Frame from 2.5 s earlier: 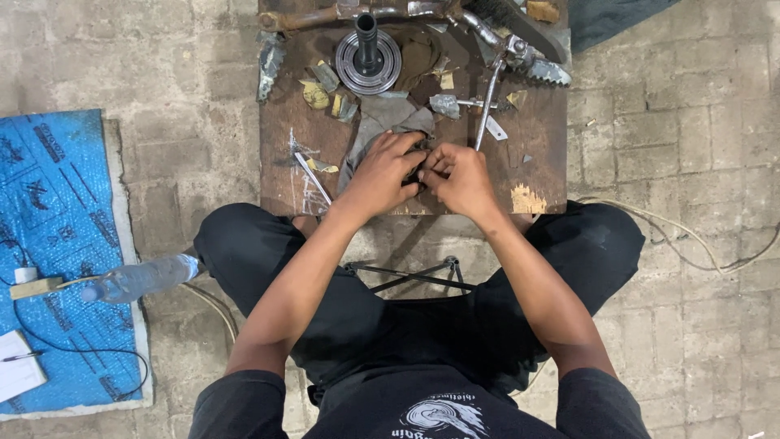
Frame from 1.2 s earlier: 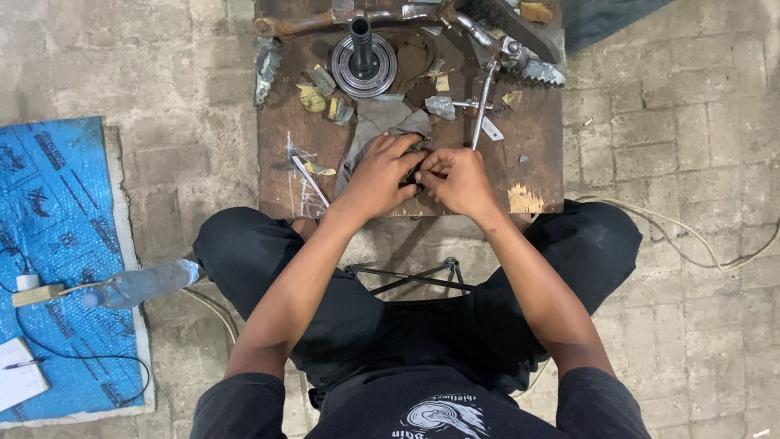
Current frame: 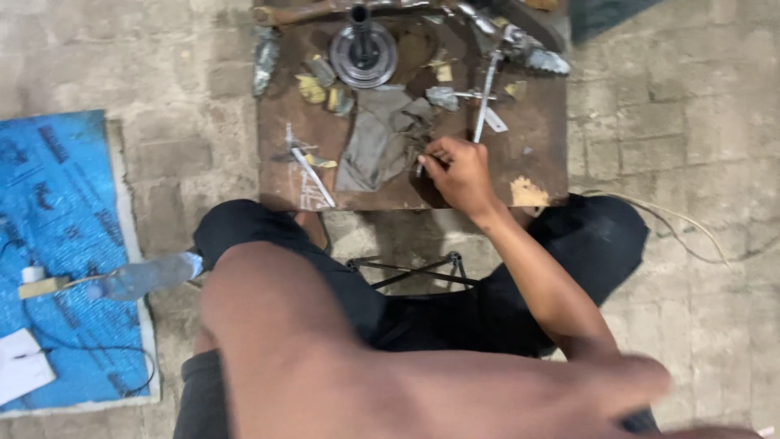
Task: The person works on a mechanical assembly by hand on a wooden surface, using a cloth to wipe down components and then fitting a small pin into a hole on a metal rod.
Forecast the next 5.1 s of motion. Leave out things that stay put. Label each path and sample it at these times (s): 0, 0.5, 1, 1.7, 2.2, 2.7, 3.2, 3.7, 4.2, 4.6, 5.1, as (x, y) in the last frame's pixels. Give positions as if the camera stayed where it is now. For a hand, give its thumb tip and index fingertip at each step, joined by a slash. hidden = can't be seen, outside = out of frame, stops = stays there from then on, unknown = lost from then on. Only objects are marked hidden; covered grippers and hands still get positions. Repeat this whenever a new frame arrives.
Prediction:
grey-brown cloth rag: (383, 137) (383, 137) (383, 137) (389, 119) (391, 115) (391, 117) (391, 117) (392, 117) stops
left hand: (474, 231)/(514, 213) (434, 252)/(446, 263) (404, 163)/(439, 147) (411, 179)/(418, 145) (416, 173)/(423, 147) stops
right hand: (424, 158)/(427, 151) (419, 163)/(422, 154) (421, 153)/(439, 165) (420, 168)/(421, 164) (429, 160)/(429, 156) (429, 161)/(431, 156) (422, 166)/(423, 162) (426, 171)/(424, 167) (426, 164)/(427, 159) stops

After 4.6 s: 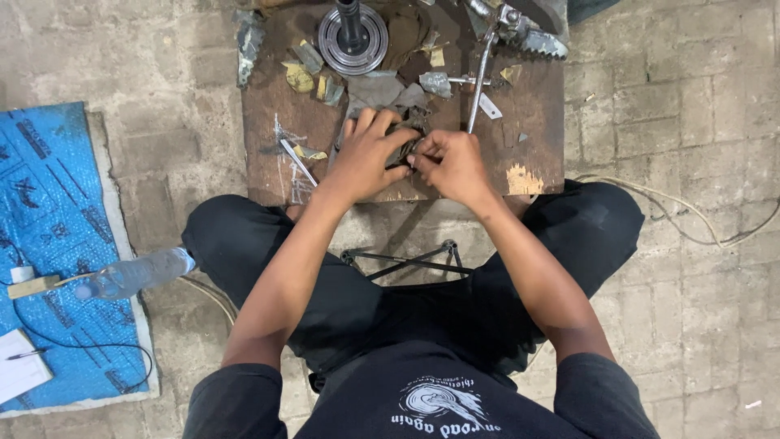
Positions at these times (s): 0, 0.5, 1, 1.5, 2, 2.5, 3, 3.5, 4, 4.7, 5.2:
right hand: (415, 160)/(418, 155) (418, 158)/(421, 153) (419, 155)/(422, 151) (429, 148)/(430, 145) (448, 150)/(449, 142) (473, 141)/(470, 137) (433, 143)/(432, 139) (433, 141)/(432, 136) (429, 147)/(425, 142) stops

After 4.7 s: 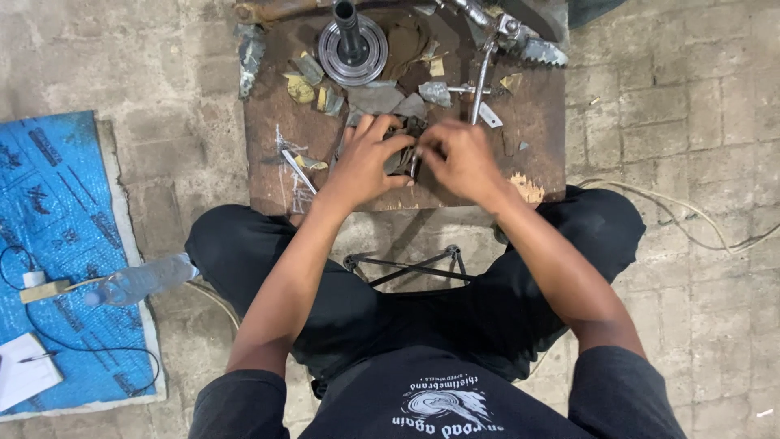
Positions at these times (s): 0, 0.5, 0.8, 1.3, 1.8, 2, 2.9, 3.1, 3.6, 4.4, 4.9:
left hand: (407, 181)/(412, 148) (406, 184)/(411, 146) (406, 181)/(411, 145) (406, 182)/(410, 145) (407, 181)/(411, 145) (407, 183)/(409, 146) (405, 181)/(410, 145) (406, 180)/(409, 145) (405, 181)/(410, 146) (405, 181)/(410, 146) (395, 160)/(395, 146)
right hand: (423, 154)/(418, 147) (424, 156)/(421, 150) (425, 153)/(420, 147) (418, 157)/(414, 154) (420, 153)/(419, 148) (414, 159)/(410, 157) (420, 156)/(417, 150) (419, 159)/(415, 152) (415, 161)/(413, 158) (414, 159)/(412, 155) (433, 139)/(433, 147)

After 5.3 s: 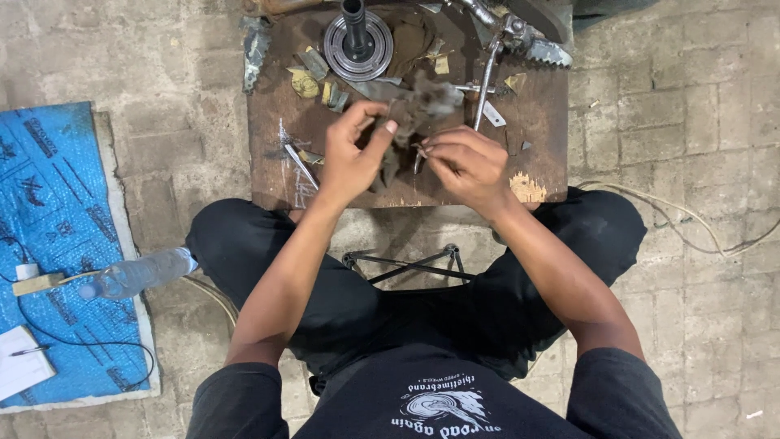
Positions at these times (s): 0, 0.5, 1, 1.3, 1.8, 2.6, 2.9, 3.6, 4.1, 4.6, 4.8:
grey-brown cloth rag: (408, 112) (408, 129) (386, 117) (394, 111) (398, 112) (403, 117) (401, 116) (403, 118) (407, 114) (412, 104) (415, 103)
left hand: (395, 125)/(396, 112) (392, 120)/(397, 113) (380, 114)/(380, 102) (383, 149)/(407, 129) (400, 144)/(407, 137) (399, 149)/(406, 146) (417, 153)/(423, 130) (435, 153)/(419, 134) (424, 147)/(426, 136) (444, 149)/(437, 139) (455, 150)/(439, 136)
right hand: (426, 147)/(429, 155) (423, 131)/(429, 135) (439, 137)/(441, 130) (433, 142)/(433, 132) (430, 149)/(426, 141) (472, 106)/(476, 104) (462, 113)/(464, 111) (456, 116)/(459, 118) (481, 104)/(485, 104) (500, 90)/(507, 90) (492, 91)/(500, 93)

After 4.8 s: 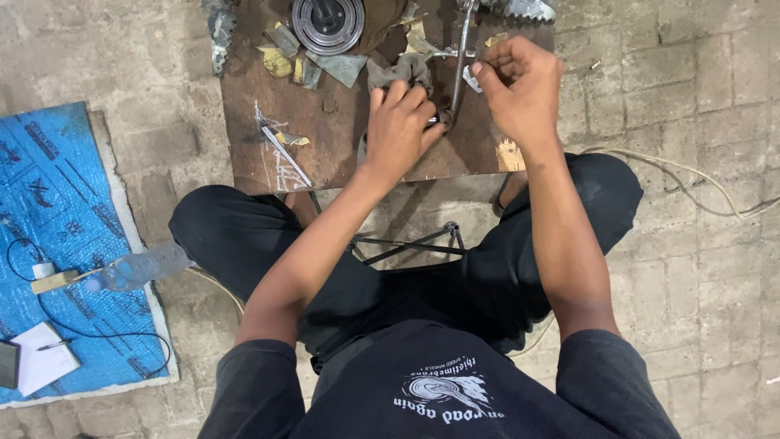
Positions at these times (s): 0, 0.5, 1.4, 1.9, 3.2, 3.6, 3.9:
left hand: (444, 127)/(426, 114) (428, 125)/(433, 111) (446, 107)/(432, 110) (448, 126)/(435, 109) (377, 106)/(390, 91) (380, 115)/(393, 96) (379, 117)/(393, 99)
right hand: (476, 61)/(484, 62) (504, 52)/(510, 54) (492, 59)/(497, 63) (484, 77)/(487, 70) (475, 144)/(453, 92) (455, 162)/(437, 113) (431, 166)/(412, 111)

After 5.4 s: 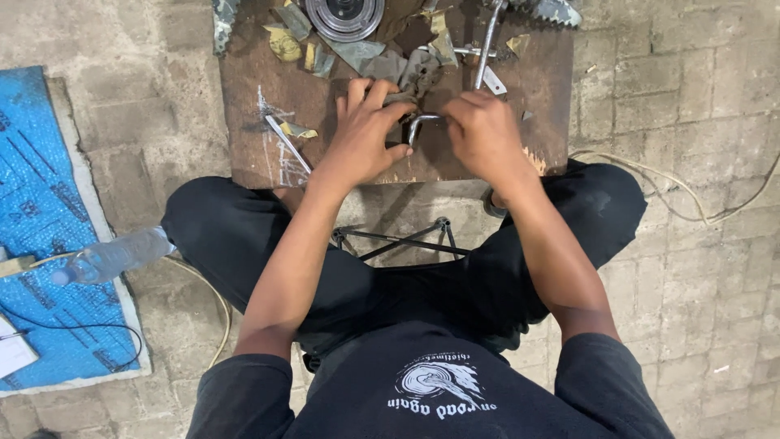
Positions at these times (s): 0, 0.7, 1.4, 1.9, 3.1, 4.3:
grey-brown cloth rag: (397, 85) (399, 83) (404, 80) (405, 74) (424, 69) (411, 81)
left hand: (410, 153)/(410, 109) (411, 154)/(412, 110) (433, 150)/(415, 104) (425, 142)/(419, 102) (437, 144)/(438, 131) (395, 123)/(399, 89)
right hand: (468, 115)/(445, 122) (472, 114)/(448, 116) (493, 94)/(480, 88) (502, 86)/(495, 81) (475, 97)/(472, 89) (439, 132)/(436, 137)

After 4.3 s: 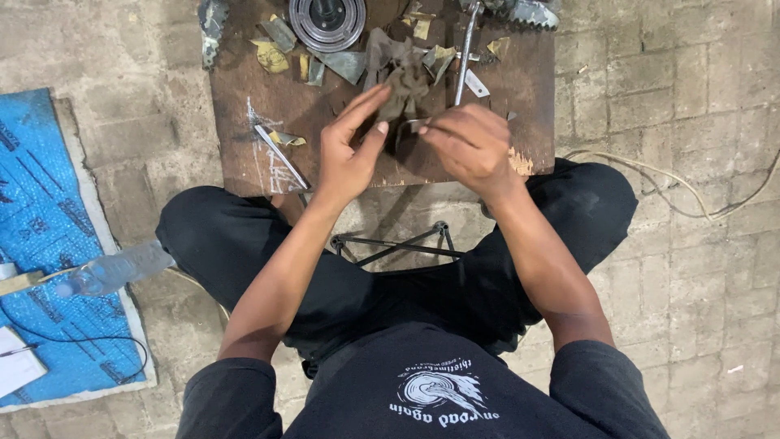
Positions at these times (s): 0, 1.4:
grey-brown cloth rag: (399, 80) (396, 98)
right hand: (428, 129)/(426, 135) (411, 122)/(419, 122)

